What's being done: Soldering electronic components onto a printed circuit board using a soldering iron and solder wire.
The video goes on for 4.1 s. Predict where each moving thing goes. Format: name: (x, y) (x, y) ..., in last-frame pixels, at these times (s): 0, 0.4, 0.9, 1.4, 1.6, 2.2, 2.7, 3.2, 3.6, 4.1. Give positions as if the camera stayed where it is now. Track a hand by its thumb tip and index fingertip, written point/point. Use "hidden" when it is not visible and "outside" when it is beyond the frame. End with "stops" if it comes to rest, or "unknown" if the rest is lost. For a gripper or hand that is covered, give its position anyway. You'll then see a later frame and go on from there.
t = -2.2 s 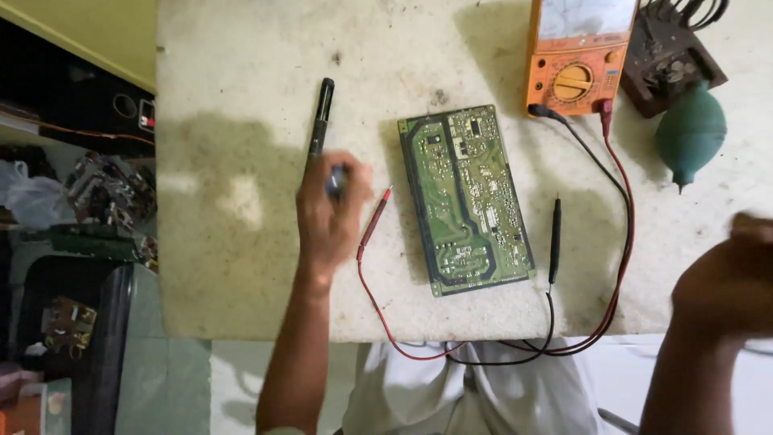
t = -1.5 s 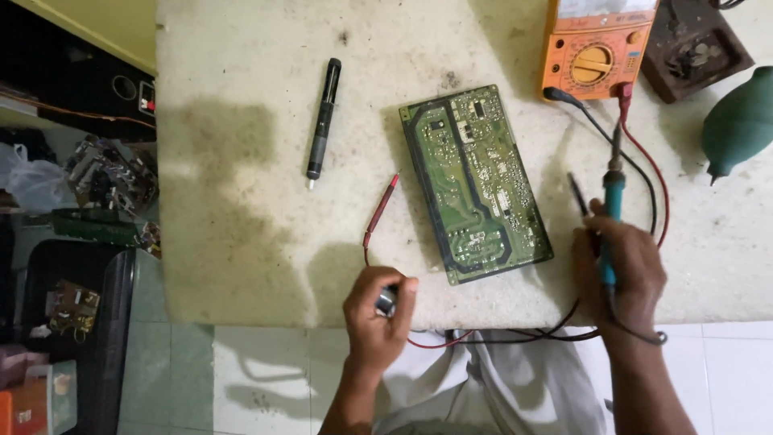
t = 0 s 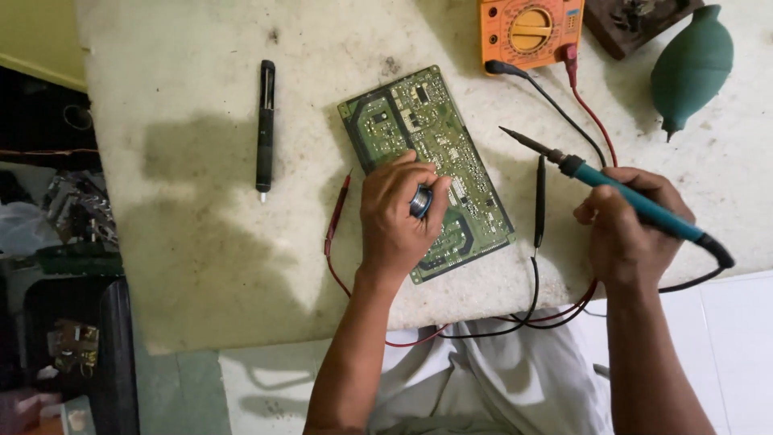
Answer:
green printed circuit board: (425, 174) (425, 174) (425, 174) (425, 174) (425, 168) (416, 158) (416, 158) (402, 159) stops
teal soldering iron: (616, 193) (612, 194) (604, 177) (618, 181) (613, 174) (580, 220) (551, 205) (496, 168) (550, 220) (547, 214)
small blue spool of solder wire: (419, 202) (416, 198) (419, 195) (439, 241) (423, 225) (377, 180) (350, 173) (320, 167) (391, 192) (402, 184)
left hand: (446, 180)/(434, 182) (442, 176)/(432, 180) (447, 176)/(437, 176) (468, 221)/(460, 216) (491, 243)/(482, 238) (409, 169)/(405, 157) (382, 152)/(375, 153) (350, 145)/(349, 148) (417, 175)/(413, 174) (421, 172)/(417, 166)
right hand: (603, 187)/(608, 177) (597, 183)/(598, 179) (593, 171)/(589, 165) (611, 179)/(604, 165) (613, 175)/(608, 161) (565, 221)/(577, 203) (534, 197)/(538, 173) (483, 162)/(486, 135) (539, 210)/(535, 194) (539, 204)/(533, 193)

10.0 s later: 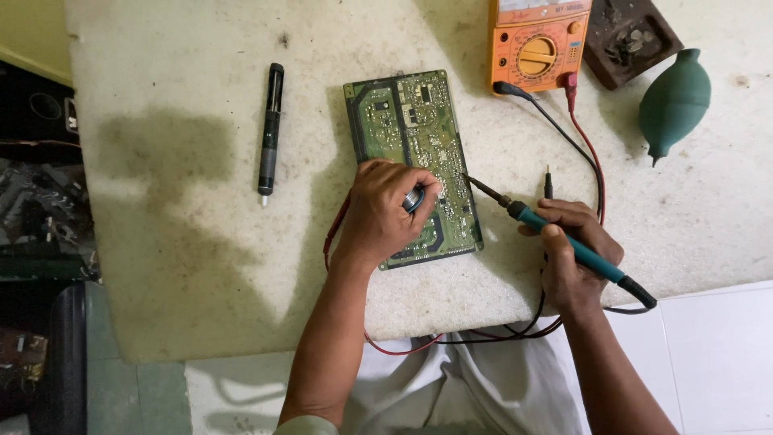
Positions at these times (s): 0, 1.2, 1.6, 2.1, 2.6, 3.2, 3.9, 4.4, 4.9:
teal soldering iron: (557, 238) (565, 243) (559, 241) (558, 241) (568, 243) (559, 242) (558, 241) (560, 243) (557, 259)
right hand: (548, 223)/(542, 217) (559, 230)/(550, 219) (551, 227)/(544, 220) (550, 227)/(542, 221) (565, 233)/(554, 223) (552, 228)/(545, 221) (551, 225)/(544, 219) (556, 227)/(548, 222) (541, 249)/(539, 237)

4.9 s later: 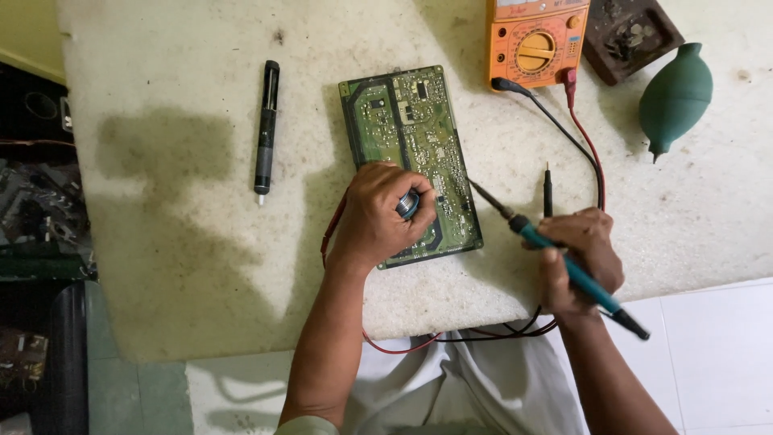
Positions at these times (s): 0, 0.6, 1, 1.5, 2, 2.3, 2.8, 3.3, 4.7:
teal soldering iron: (557, 257) (541, 262) (555, 251) (552, 250) (553, 253) (548, 254) (549, 252) (562, 258) (563, 259)
right hand: (541, 248)/(539, 236) (522, 253)/(521, 237) (544, 242)/(532, 228) (536, 238)/(530, 223) (538, 242)/(529, 226) (533, 240)/(527, 227) (532, 237)/(528, 226) (548, 245)/(539, 233) (551, 246)/(541, 234)

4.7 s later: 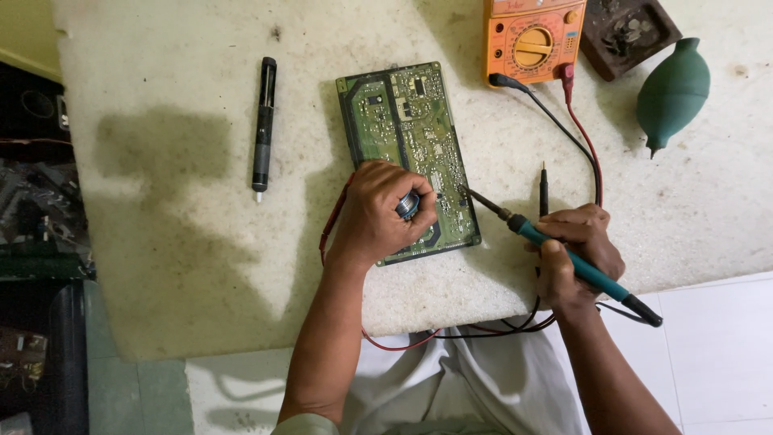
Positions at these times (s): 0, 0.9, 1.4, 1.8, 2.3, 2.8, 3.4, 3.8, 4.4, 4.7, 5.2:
teal soldering iron: (560, 254) (578, 254) (578, 252) (568, 249) (570, 250) (566, 249) (567, 251) (564, 251) (537, 280) stops
small blue spool of solder wire: (408, 205) (453, 242) (449, 240) (452, 239) (452, 241) (454, 239) (450, 242) (450, 240) (438, 238) (434, 232) (432, 227)
left hand: (430, 196)/(427, 198) (465, 212)/(464, 225) (461, 210)/(461, 222) (463, 209)/(462, 221) (464, 211)/(462, 225) (463, 210)/(462, 223) (459, 212)/(460, 226) (458, 211)/(460, 226) (448, 209)/(447, 223) (447, 206)/(444, 220) (446, 200)/(445, 212)
right hand: (548, 241)/(538, 229) (561, 237)/(550, 229) (557, 233)/(545, 223) (552, 231)/(541, 221) (558, 233)/(547, 223) (554, 232)/(545, 222) (555, 237)/(543, 225) (547, 237)/(536, 225) (519, 269)/(516, 256) (514, 271)/(513, 256) (510, 271)/(509, 256)

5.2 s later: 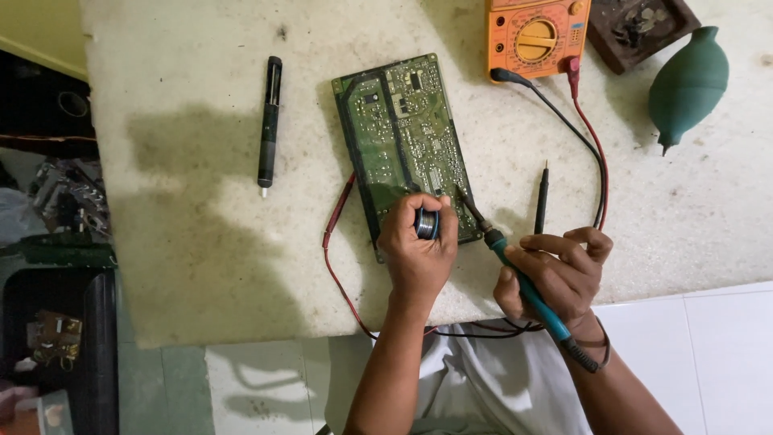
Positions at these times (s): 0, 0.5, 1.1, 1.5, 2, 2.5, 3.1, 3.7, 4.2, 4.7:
teal soldering iron: (525, 279) (526, 280) (526, 279) (535, 280) (529, 282) (529, 282) (542, 281) (563, 263) stops
right hand: (503, 269)/(504, 255) (504, 270)/(504, 254) (504, 270)/(503, 253) (515, 271)/(512, 256) (508, 274)/(506, 257) (507, 276)/(505, 257) (524, 265)/(523, 251) (543, 248)/(533, 236) stops

